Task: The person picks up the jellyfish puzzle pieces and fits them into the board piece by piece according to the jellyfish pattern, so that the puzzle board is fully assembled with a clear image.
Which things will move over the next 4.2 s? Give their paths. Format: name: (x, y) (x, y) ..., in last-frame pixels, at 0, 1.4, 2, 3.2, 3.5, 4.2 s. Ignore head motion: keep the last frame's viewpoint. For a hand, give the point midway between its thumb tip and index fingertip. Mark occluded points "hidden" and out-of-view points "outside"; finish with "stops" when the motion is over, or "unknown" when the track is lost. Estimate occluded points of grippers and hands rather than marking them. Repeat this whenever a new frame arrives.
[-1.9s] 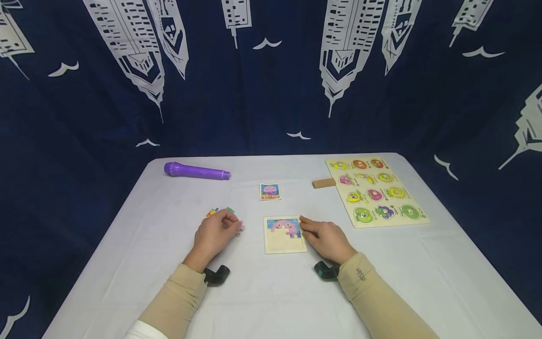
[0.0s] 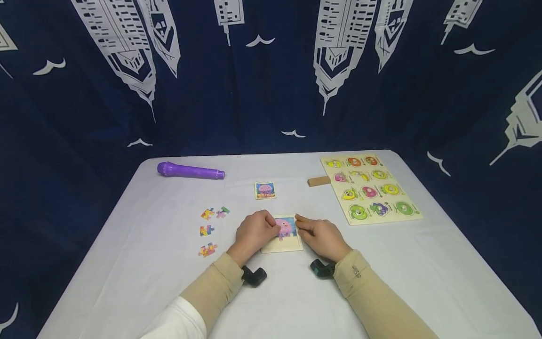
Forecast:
green, blue and pink puzzle piece: (223, 212) hidden (225, 212) (231, 223) (232, 221) (236, 228)
left hand: (282, 228) (248, 209) (230, 212) (236, 219) (240, 221) (242, 222)

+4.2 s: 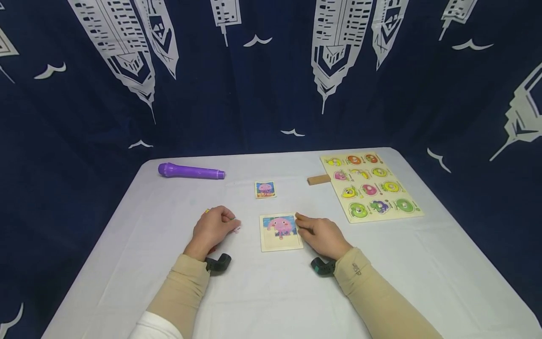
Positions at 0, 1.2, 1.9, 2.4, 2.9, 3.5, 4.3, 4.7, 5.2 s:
green, blue and pink puzzle piece: (236, 227) (268, 232) stops
left hand: (241, 221) (270, 228) (279, 232) (279, 233) (279, 234) (279, 233) (261, 216) (214, 213) (205, 239)

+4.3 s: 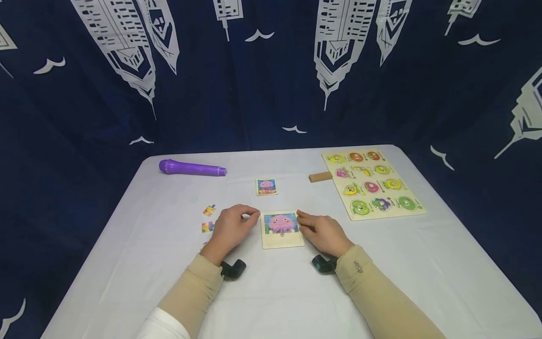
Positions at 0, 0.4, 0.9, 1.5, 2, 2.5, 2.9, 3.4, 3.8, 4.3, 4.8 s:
yellow, purple and blue puzzle piece: (207, 227) (207, 227) (207, 227) (209, 227) (208, 228) (210, 226) (211, 217) (227, 224) (262, 234) (289, 236) (294, 237)
left hand: (263, 213) (215, 210) (206, 236) (209, 229) (209, 231) (209, 227) (215, 216) (231, 223) (264, 231) (293, 231) (297, 232)

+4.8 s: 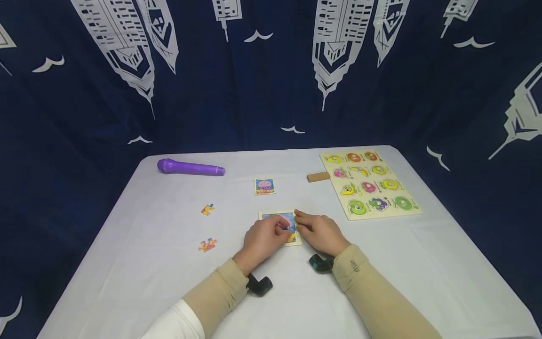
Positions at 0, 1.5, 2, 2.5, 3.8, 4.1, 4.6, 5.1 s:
orange and pink puzzle piece: (207, 245) (207, 245) (207, 245) (207, 245) (205, 230) (200, 228) (230, 229) (265, 236)
left hand: (295, 231) (294, 236) (238, 218) (204, 221) (207, 229) (200, 226) (231, 226) (265, 232)

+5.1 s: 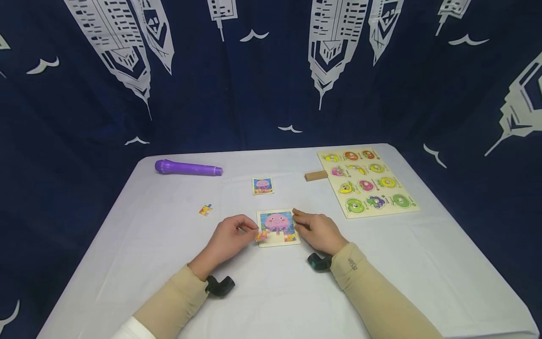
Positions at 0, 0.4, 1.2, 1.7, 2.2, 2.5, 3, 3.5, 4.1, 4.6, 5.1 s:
orange and pink puzzle piece: (263, 235) (277, 237) stops
yellow puzzle piece with blue tab: (205, 210) (205, 210) (205, 210) (205, 210) (205, 210) (206, 210) (208, 209) (211, 210) (248, 225) (268, 235) (269, 237)
left hand: (263, 232) (278, 233) (282, 235) (286, 238) (250, 212) (213, 204) (212, 209) (215, 210) (252, 220) (273, 231) (272, 234)

